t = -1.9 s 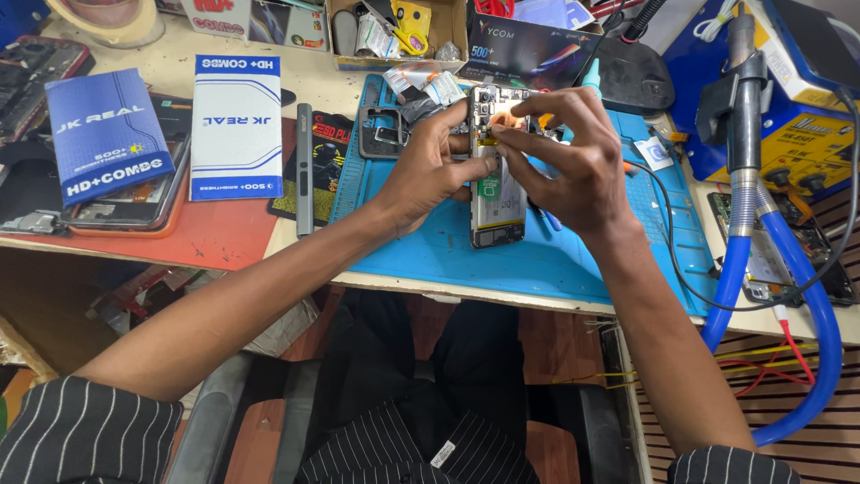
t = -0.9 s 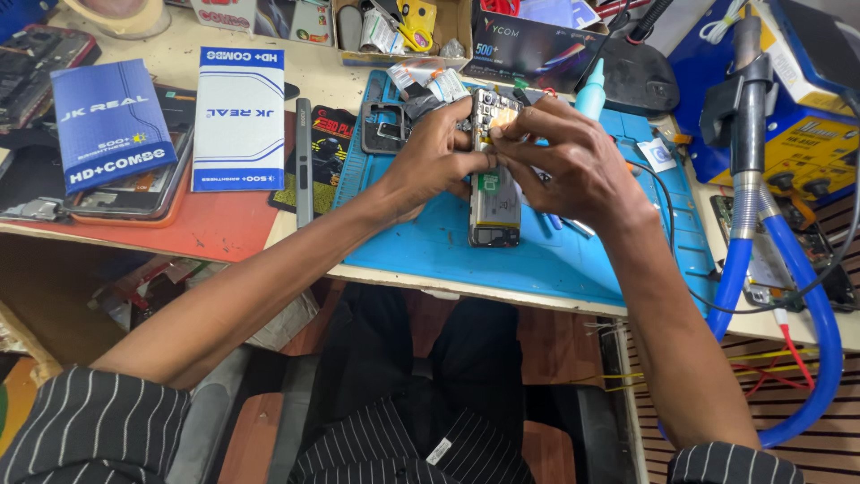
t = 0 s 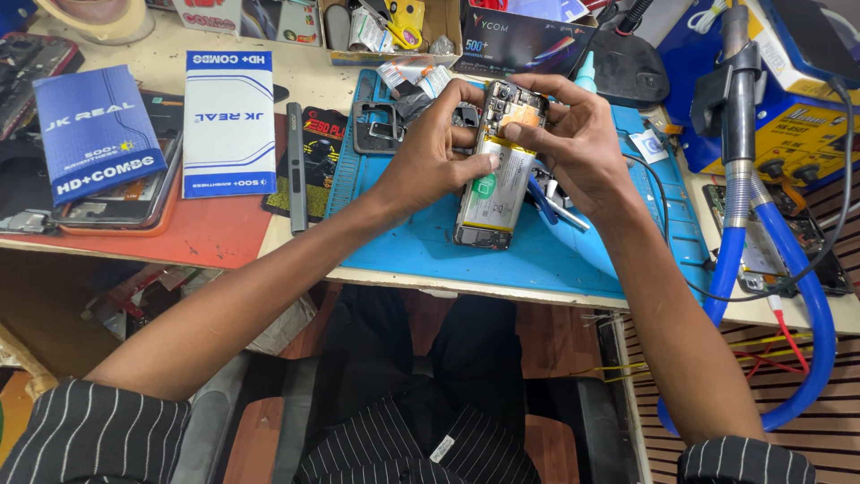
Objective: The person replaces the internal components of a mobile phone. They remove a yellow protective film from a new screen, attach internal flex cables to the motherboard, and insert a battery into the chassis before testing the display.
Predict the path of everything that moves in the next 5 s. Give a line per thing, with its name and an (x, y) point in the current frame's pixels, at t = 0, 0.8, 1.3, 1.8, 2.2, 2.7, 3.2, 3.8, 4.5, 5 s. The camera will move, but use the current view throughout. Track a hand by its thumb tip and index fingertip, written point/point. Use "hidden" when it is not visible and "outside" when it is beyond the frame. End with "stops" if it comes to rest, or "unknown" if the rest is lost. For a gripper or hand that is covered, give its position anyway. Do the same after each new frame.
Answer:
smartphone with exposed battery: (499, 165) (502, 166) (502, 167) (502, 166) (501, 165) (505, 166) (503, 166) (484, 165) stops
left hand: (495, 161)/(488, 109) (497, 162)/(493, 107) (499, 163)/(495, 107) (496, 164)/(492, 111) (500, 161)/(495, 106) (501, 163)/(500, 102) (501, 163)/(504, 103) (477, 132)/(472, 110) (478, 128)/(461, 112) (479, 127)/(461, 113)
right hand: (509, 134)/(512, 84) (519, 130)/(510, 92) (513, 134)/(511, 96) (511, 134)/(507, 96) (513, 136)/(505, 93) (520, 136)/(516, 89) (513, 133)/(514, 93) (525, 138)/(503, 82) (506, 139)/(493, 85) (509, 146)/(494, 84)

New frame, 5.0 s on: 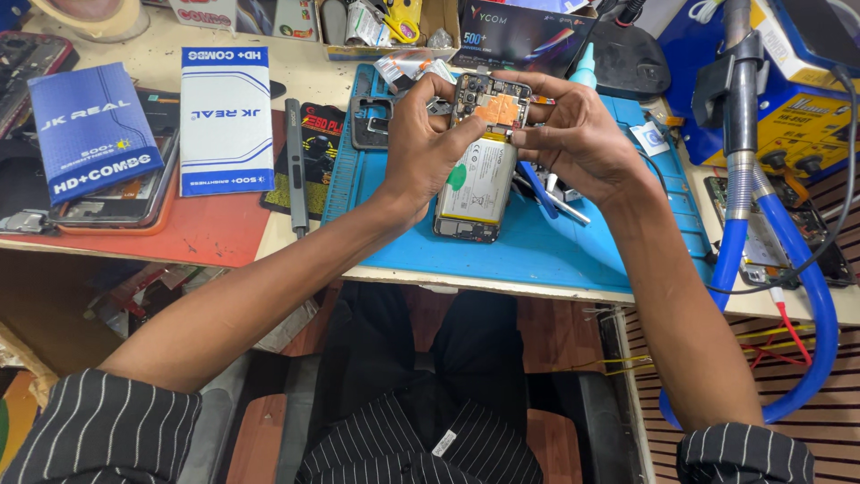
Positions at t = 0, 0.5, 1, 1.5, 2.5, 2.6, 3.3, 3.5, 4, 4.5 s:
smartphone with exposed battery: (481, 159) (484, 160) (480, 141) (507, 165) (465, 134) stops
left hand: (482, 122)/(463, 108) (485, 127)/(472, 106) (462, 107)/(447, 92) (456, 110)/(474, 29) (466, 105)/(445, 81) (467, 105)/(447, 81) (470, 107)/(450, 79) stops
right hand: (513, 140)/(497, 78) (514, 136)/(502, 81) (520, 108)/(499, 85) (524, 188)/(495, 143) (500, 119)/(497, 122) stops

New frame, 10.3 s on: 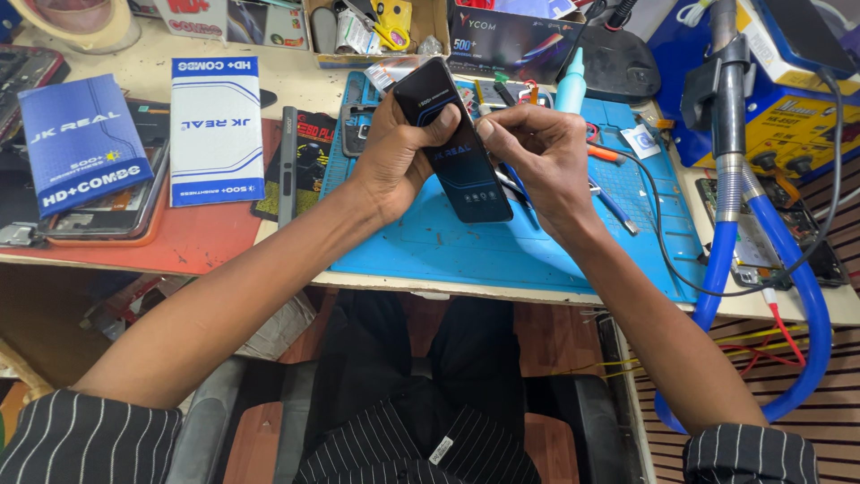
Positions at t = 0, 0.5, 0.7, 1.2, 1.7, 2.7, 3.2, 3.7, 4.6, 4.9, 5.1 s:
left hand: (457, 113)/(442, 91) (457, 111)/(443, 89) (457, 111)/(440, 84) (460, 109)/(447, 81) (441, 110)/(446, 82) (400, 84)/(500, 114) (406, 89)/(504, 116) (396, 84)/(497, 110) (392, 81)/(493, 117) (395, 82)/(494, 120) (399, 83)/(493, 119)
right hand: (482, 129)/(479, 130) (484, 128)/(479, 130) (485, 126)/(479, 128) (488, 127)/(482, 127) (487, 133)/(484, 120) (509, 118)/(500, 137) (543, 97)/(527, 129) (535, 117)/(526, 92) (479, 244)/(496, 245) (491, 278)/(505, 278) (510, 105)/(515, 131)

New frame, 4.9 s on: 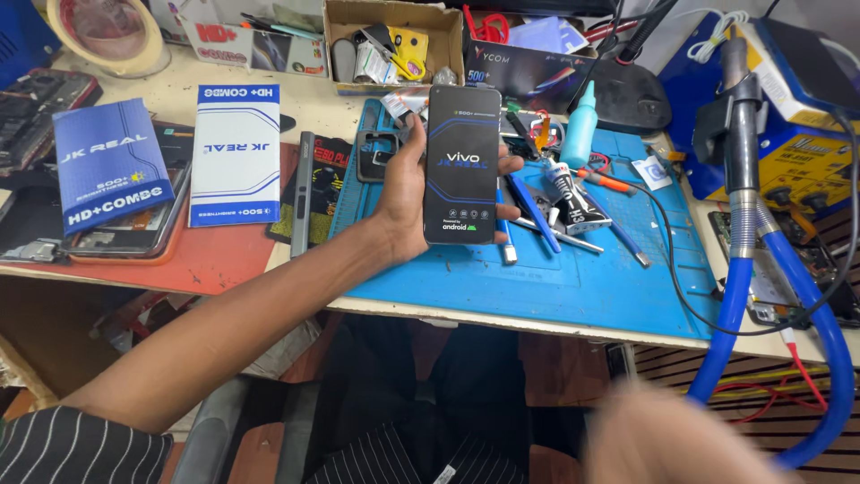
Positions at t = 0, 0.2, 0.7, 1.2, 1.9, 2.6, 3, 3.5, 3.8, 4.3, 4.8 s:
smartphone with exposed battery: (462, 164) (461, 162) (469, 160) (477, 162) (477, 169) (477, 169) (478, 168) (491, 161) (490, 164) (482, 165) (482, 165)
left hand: (406, 110)/(500, 147) (410, 110)/(499, 146) (419, 107)/(508, 147) (427, 107)/(515, 152) (432, 112)/(518, 156) (432, 113)/(518, 156) (433, 112)/(520, 161) (442, 108)/(525, 149) stops
right hand: (494, 303)/(508, 303) (516, 135)/(521, 159) (510, 117)/(484, 151) (515, 123)/(489, 157) (518, 125)/(499, 152) (516, 126)/(492, 148) (520, 123)/(497, 150) (526, 116)/(515, 155) (530, 119)/(505, 150) stops

